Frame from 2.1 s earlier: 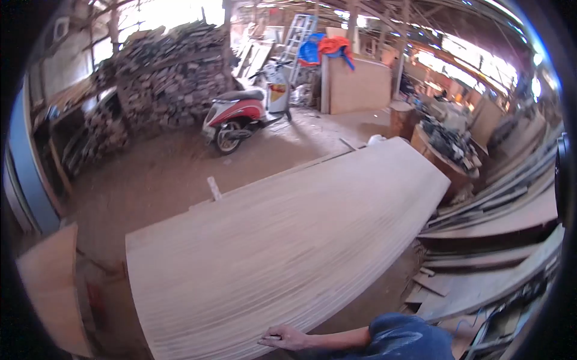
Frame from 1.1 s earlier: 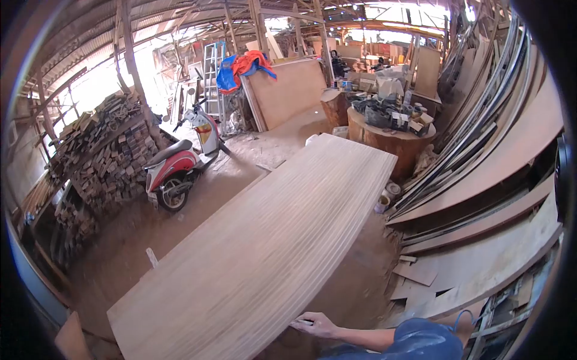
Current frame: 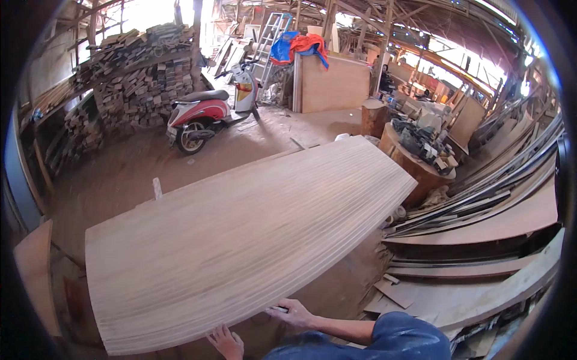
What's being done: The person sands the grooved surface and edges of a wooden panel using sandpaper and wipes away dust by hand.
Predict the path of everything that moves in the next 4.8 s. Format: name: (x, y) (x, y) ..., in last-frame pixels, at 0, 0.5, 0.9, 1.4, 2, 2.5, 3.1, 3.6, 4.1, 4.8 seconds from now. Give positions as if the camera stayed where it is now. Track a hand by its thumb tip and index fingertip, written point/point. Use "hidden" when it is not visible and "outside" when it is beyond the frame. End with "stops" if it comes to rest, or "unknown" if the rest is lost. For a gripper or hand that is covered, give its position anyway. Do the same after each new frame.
small folded piece of sandpaper: (280, 310) (185, 347) (134, 344) (130, 346) (127, 346) (118, 347) (109, 350) (112, 350) (119, 348) (116, 347)
left hand: (236, 334)/(226, 324) (148, 355)/(141, 350) (111, 356)/(105, 353) outside (103, 349)/(111, 347) (102, 352)/(109, 350) (105, 353)/(112, 351) outside (144, 348)/(140, 351) (150, 346)/(145, 350)
right hand: (270, 312)/(268, 311) (179, 350)/(179, 349) (130, 347)/(131, 344) (129, 349)/(127, 346) (127, 348)/(124, 347) (118, 348)/(114, 346) (109, 351)/(106, 349) (112, 352)/(108, 350) (119, 346)/(118, 347) (117, 348)/(114, 346)

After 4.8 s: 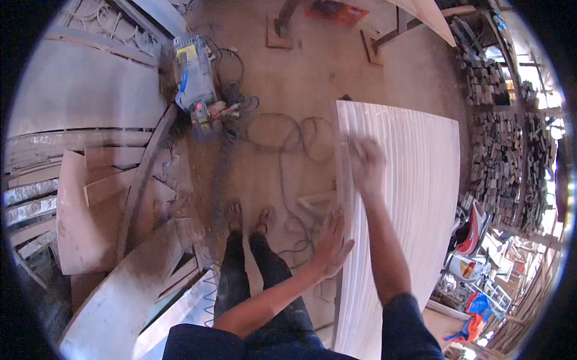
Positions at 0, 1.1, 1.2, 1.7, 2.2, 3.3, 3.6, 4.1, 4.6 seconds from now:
small folded piece of sandpaper: (355, 148) (356, 125) (359, 166) (360, 175) (355, 149) (357, 134) (354, 127) (356, 127) (357, 134)
left hand: (353, 243)/(339, 212) (348, 274)/(338, 247) (351, 255)/(337, 228) (351, 214)/(334, 186) (256, 274)/(248, 258) (214, 309)/(213, 306) (182, 286)/(182, 284) (332, 81)/(325, 80) (407, 118)/(395, 109)
right hand: (354, 150)/(355, 140) (349, 128)/(350, 114) (354, 165)/(356, 154) (356, 173)/(355, 159) (353, 146)/(353, 140) (354, 133)/(359, 128) (354, 128)/(355, 121) (353, 131)/(356, 117) (353, 138)/(359, 128)

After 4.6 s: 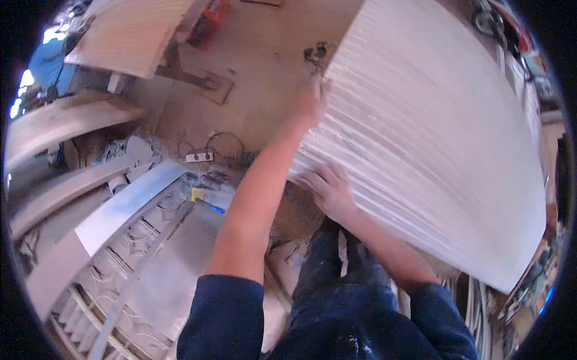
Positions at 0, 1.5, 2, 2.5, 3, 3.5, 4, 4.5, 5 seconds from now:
small folded piece of sandpaper: (308, 180) (321, 184) (293, 168) (316, 182) (343, 196) (351, 200) (372, 216) (367, 212) (353, 203)
right hand: (309, 187)/(304, 175) (322, 197)/(316, 188) (293, 184)/(283, 173) (314, 196)/(305, 185) (331, 204)/(321, 195) (347, 213)/(337, 198) (361, 224)/(356, 206) (356, 221)/(350, 203) (348, 214)/(338, 197)

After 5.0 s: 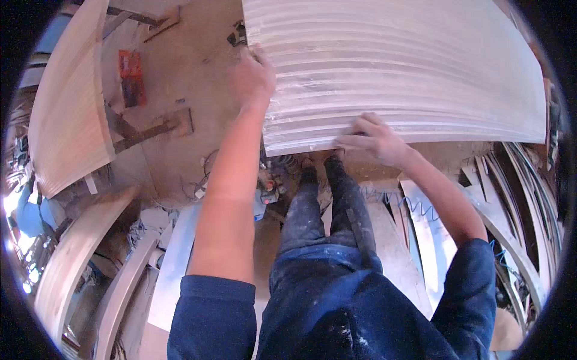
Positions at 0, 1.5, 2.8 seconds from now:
small folded piece of sandpaper: (352, 136) (430, 139) hidden
left hand: (258, 46)/(249, 54) (255, 47)/(241, 50) (330, 141)/(333, 122)
right hand: (354, 149)/(334, 139) (432, 150)/(422, 137) (394, 246)/(396, 241)

